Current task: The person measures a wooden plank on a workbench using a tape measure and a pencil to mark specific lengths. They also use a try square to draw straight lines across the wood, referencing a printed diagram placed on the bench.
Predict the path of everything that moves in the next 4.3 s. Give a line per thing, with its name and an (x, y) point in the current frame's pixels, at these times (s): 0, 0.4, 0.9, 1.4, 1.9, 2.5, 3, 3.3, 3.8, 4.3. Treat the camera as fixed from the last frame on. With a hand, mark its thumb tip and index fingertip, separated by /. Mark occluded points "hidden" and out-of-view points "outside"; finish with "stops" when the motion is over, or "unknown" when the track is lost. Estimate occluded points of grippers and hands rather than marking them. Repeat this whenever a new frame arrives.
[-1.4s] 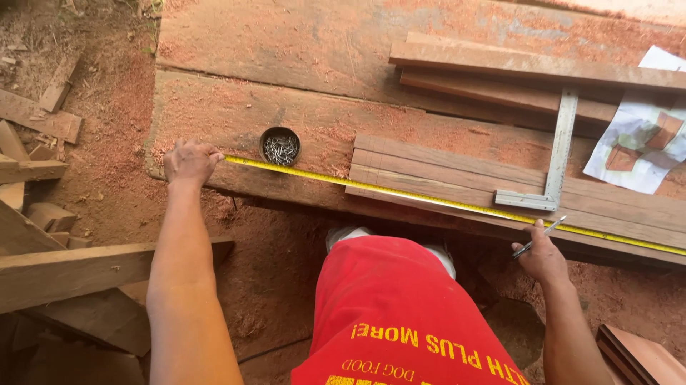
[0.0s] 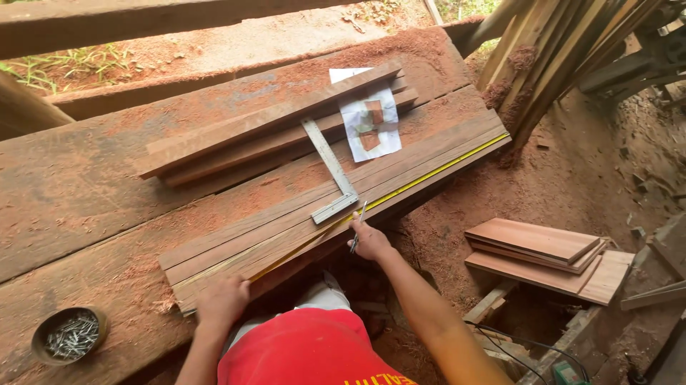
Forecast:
yellow tape measure with black case: (370, 206) (393, 202) (424, 211) (438, 232) (403, 251) (398, 246) (407, 231) (404, 208) (404, 201) (405, 200)
thin silver pencil: (358, 228) (369, 232) (429, 223) (482, 215) (476, 238) (407, 250) (413, 226) (421, 205) (418, 199) (419, 197)
long narrow wooden strip: (274, 118) (274, 118) (274, 118) (274, 118) (274, 118) (274, 118) (274, 118) (274, 118) (279, 131) (273, 124)
left hand: (246, 282)/(240, 283) (290, 257)/(288, 259) (327, 277)/(323, 280) (334, 292)/(331, 295) (337, 266)/(333, 268) (399, 249)/(393, 235) (402, 236)/(401, 215) (351, 186)/(338, 171) (301, 145)/(288, 125) (271, 140)/(269, 128)
right hand: (349, 243)/(351, 224) (359, 242)/(359, 223) (439, 222)/(425, 228) (479, 206)/(472, 204) (465, 226)/(459, 222) (398, 243)/(393, 244) (400, 230)/(398, 223) (407, 209)/(409, 198) (402, 211)/(409, 190) (404, 210)/(410, 190)

